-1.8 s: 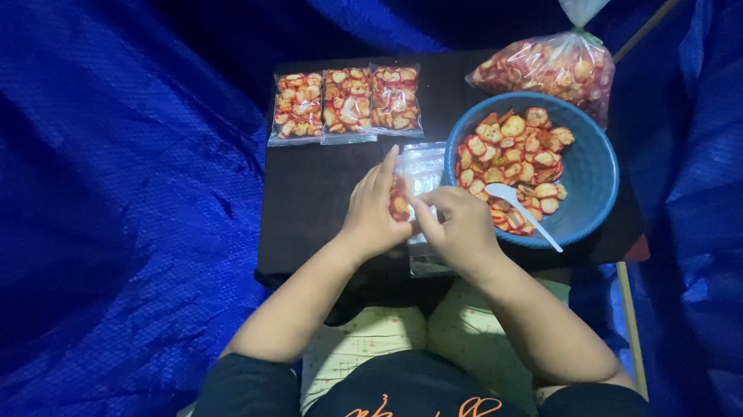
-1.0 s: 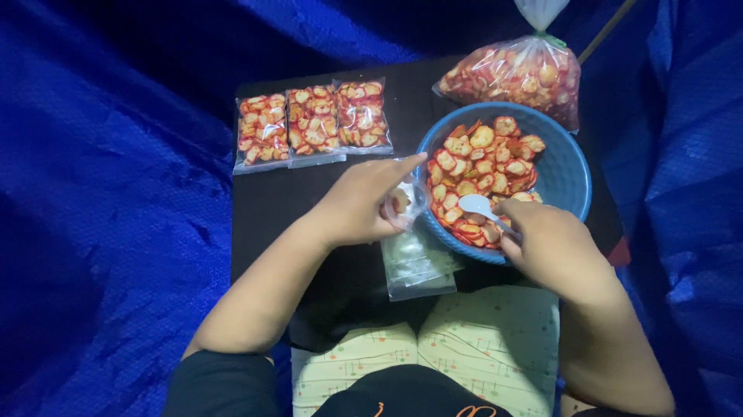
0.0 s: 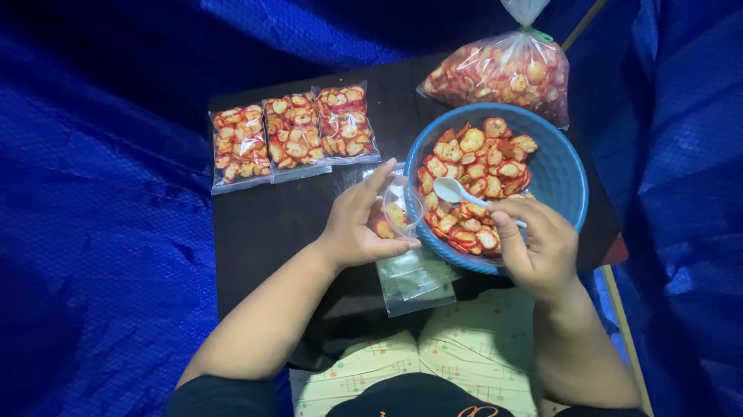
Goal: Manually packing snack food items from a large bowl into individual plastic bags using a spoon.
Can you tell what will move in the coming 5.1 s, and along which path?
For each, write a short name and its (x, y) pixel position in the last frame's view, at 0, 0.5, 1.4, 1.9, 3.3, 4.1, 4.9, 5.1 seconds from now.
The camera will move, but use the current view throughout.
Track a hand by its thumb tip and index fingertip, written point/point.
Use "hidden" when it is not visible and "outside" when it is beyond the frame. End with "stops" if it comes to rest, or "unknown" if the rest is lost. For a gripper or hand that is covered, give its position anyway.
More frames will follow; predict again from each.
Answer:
white plastic spoon: (478, 203) (458, 209) (492, 206) (461, 210) (472, 194) (459, 196) (507, 194) (469, 206)
right hand: (495, 213)/(488, 210) (459, 233)/(458, 222) (546, 222)/(537, 215) (496, 240)/(488, 231) (485, 200)/(481, 198) (470, 208)/(461, 205) (557, 197)/(548, 194) (497, 225)/(494, 220)

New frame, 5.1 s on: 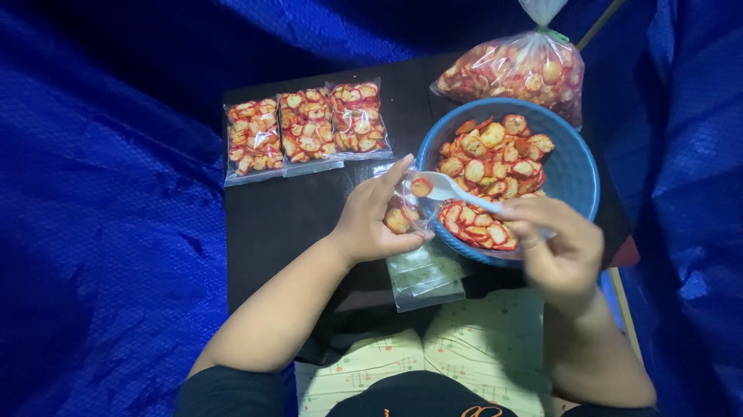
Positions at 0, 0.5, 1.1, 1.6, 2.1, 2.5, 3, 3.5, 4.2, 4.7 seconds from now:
white plastic spoon: (479, 203) (443, 226) (526, 195) (493, 205) (509, 205) (518, 211) (525, 205) (492, 214) (497, 216) (482, 209)
right hand: (507, 223)/(504, 217) (464, 256)/(459, 252) (546, 211)/(551, 208) (498, 220)/(495, 215) (545, 210)/(532, 209) (562, 230)/(554, 222) (542, 222)/(543, 216) (503, 233)/(503, 231) (537, 217)/(523, 218) (509, 243)/(501, 234)

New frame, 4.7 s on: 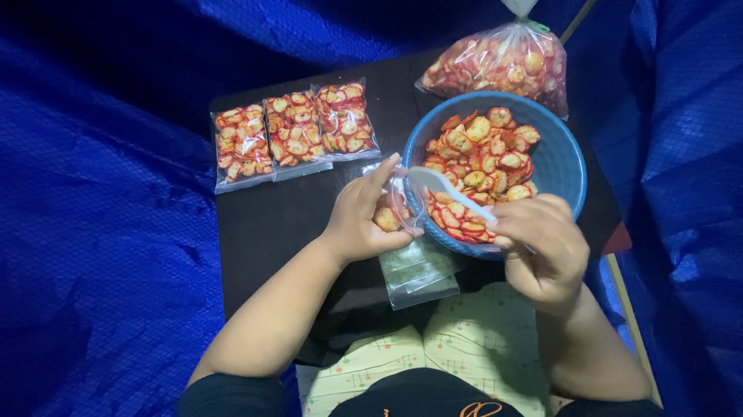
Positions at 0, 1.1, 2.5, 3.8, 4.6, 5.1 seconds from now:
white plastic spoon: (468, 204) (487, 197) (472, 210) (483, 209) (477, 210) (505, 198)
right hand: (496, 237)/(488, 228) (529, 188)/(512, 192) (494, 211)/(485, 214) (518, 205)/(507, 208) (499, 213)/(493, 210) (543, 202)/(540, 196)

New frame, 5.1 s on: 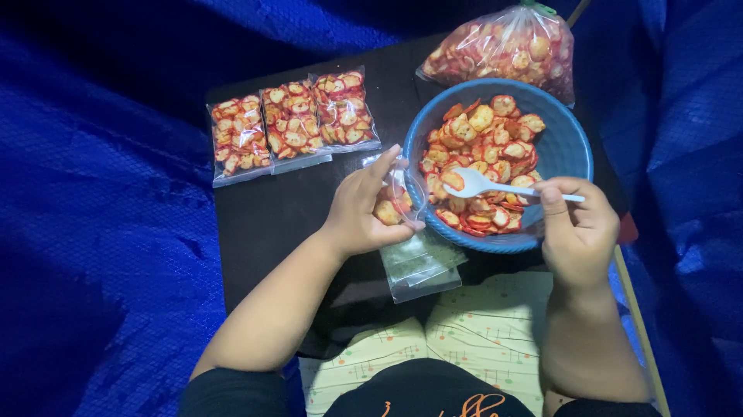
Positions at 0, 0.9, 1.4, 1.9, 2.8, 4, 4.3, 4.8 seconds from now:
white plastic spoon: (509, 189) (478, 196) (479, 198) (490, 197) (498, 190) (514, 177) (475, 205) (502, 199)
right hand: (548, 192)/(545, 186) (495, 204)/(490, 203) (505, 201)/(497, 205) (532, 199)/(523, 192) (522, 204)/(518, 197) (532, 192)/(535, 187) (493, 223)/(487, 212) (551, 194)/(540, 192)

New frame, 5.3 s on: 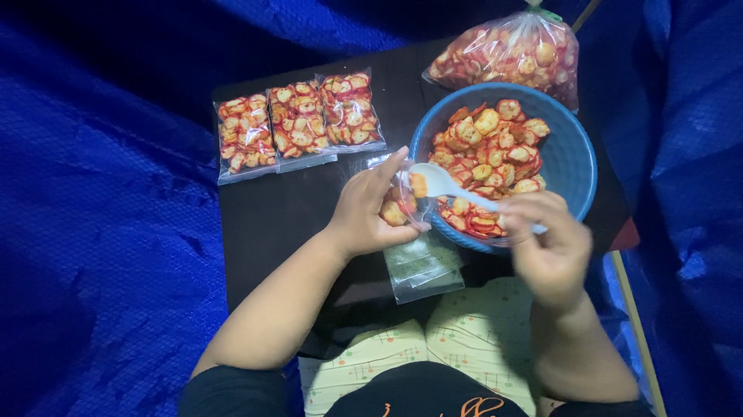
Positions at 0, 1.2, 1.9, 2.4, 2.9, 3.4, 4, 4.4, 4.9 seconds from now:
white plastic spoon: (475, 199) (476, 217) (519, 196) (519, 209) (487, 210) (506, 204) (496, 201) (481, 212) (503, 208)
right hand: (502, 214)/(500, 214) (505, 243)/(494, 234) (566, 208)/(560, 202) (535, 221)/(536, 222) (515, 219)/(507, 217) (551, 209)/(542, 205) (523, 232)/(527, 226) (490, 222)/(490, 226) (543, 210)/(530, 211)

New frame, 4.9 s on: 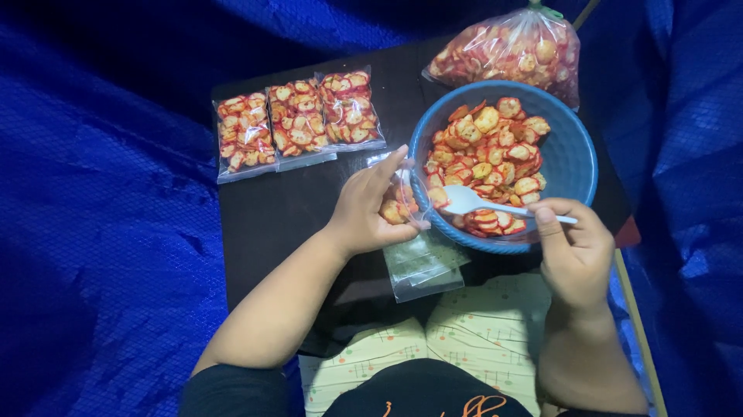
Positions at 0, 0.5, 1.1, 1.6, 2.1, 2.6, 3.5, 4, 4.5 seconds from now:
white plastic spoon: (502, 207) (498, 204) (505, 213) (486, 202) (512, 188) (518, 196) (507, 184) (514, 197) (499, 202)
right hand: (542, 209)/(529, 210) (517, 220)/(520, 215) (551, 213)/(544, 208) (512, 237)/(518, 228) (523, 209)/(525, 203) (527, 207)/(527, 205) (515, 197)/(512, 199) (550, 199)/(539, 203) (530, 229)/(534, 217)

